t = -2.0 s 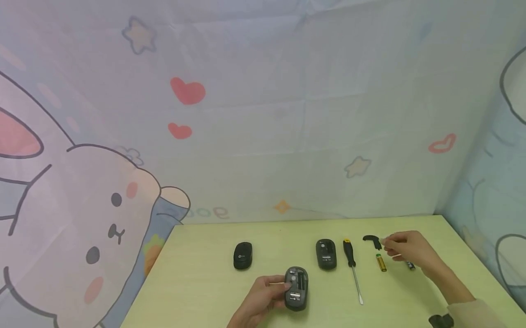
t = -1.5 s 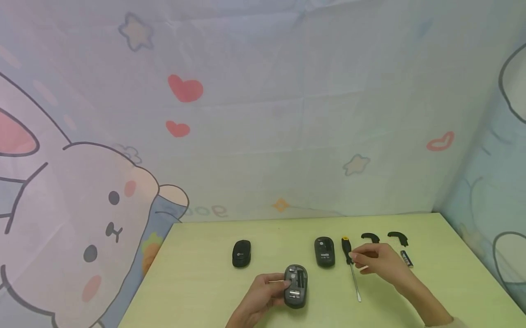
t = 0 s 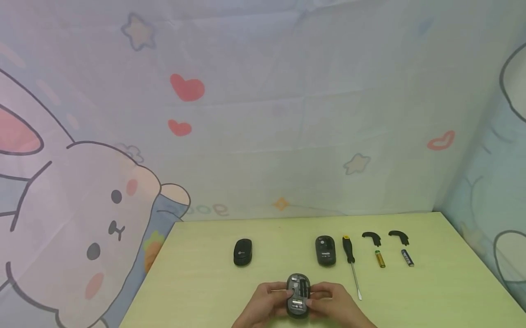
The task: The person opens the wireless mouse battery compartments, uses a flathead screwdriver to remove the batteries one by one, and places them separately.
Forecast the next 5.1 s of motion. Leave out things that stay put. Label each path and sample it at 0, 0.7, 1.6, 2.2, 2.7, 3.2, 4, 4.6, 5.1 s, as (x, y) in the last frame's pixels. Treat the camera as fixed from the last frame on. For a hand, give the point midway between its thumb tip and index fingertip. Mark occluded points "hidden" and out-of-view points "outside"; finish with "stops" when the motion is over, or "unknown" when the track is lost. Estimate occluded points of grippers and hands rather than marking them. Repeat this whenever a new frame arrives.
black wireless mouse: (298, 295) (294, 284) (285, 260) (283, 253) stops
left hand: (290, 282) (286, 269) (277, 254) (275, 247) (274, 244) (274, 244) (267, 244) (255, 250) (240, 251)
right hand: (302, 288) (297, 278) (290, 257) (286, 250) (286, 247) (287, 246) (289, 246) (281, 245) (269, 247)

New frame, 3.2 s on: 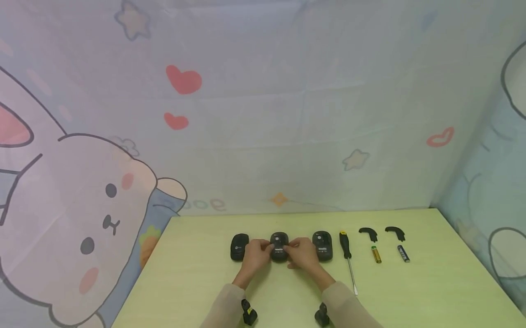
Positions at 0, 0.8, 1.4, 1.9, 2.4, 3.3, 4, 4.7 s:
left hand: (271, 240) (263, 239) (251, 246) (236, 247) (231, 251) (235, 246) stops
right hand: (283, 241) (286, 241) (277, 240) (266, 242) (247, 248) (237, 250) (240, 246) (240, 246)

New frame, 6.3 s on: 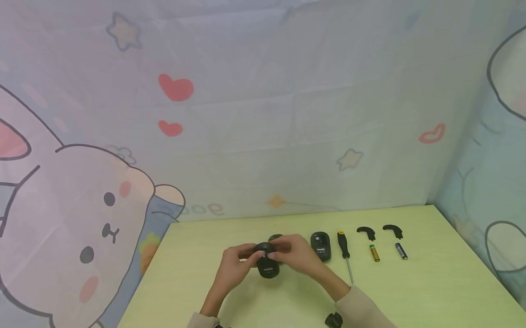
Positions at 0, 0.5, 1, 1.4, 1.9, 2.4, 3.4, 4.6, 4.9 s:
black wireless mouse: (266, 261) (288, 270) (299, 279) (304, 286) (313, 288) stops
left hand: (262, 244) (280, 250) (291, 266) (297, 277) (304, 279) stops
right hand: (266, 244) (287, 252) (301, 260) (305, 267) (311, 268) (309, 266) (307, 269) (309, 262) (309, 261)

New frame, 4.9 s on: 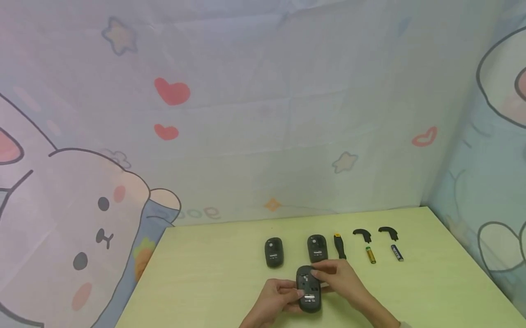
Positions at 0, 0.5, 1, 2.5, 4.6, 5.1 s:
black wireless mouse: (309, 289) (308, 287) (308, 286) (303, 290) (300, 292) (298, 292)
curved black battery cover: (311, 272) (310, 270) (308, 269) (341, 233) (412, 220) (413, 224)
right hand: (307, 263) (306, 262) (305, 260) (341, 230) (406, 219) unknown

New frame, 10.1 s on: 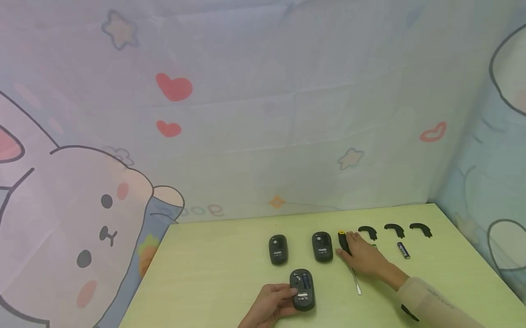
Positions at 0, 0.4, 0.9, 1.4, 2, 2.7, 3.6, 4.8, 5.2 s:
black and yellow flathead screwdriver: (348, 257) (348, 257) (348, 256) (350, 254) (353, 241) (345, 239) (331, 240) (322, 249) (321, 255)
right hand: (336, 237) (335, 237) (337, 242) (339, 239) (342, 222) (337, 217) (328, 224) (316, 238) (313, 246)

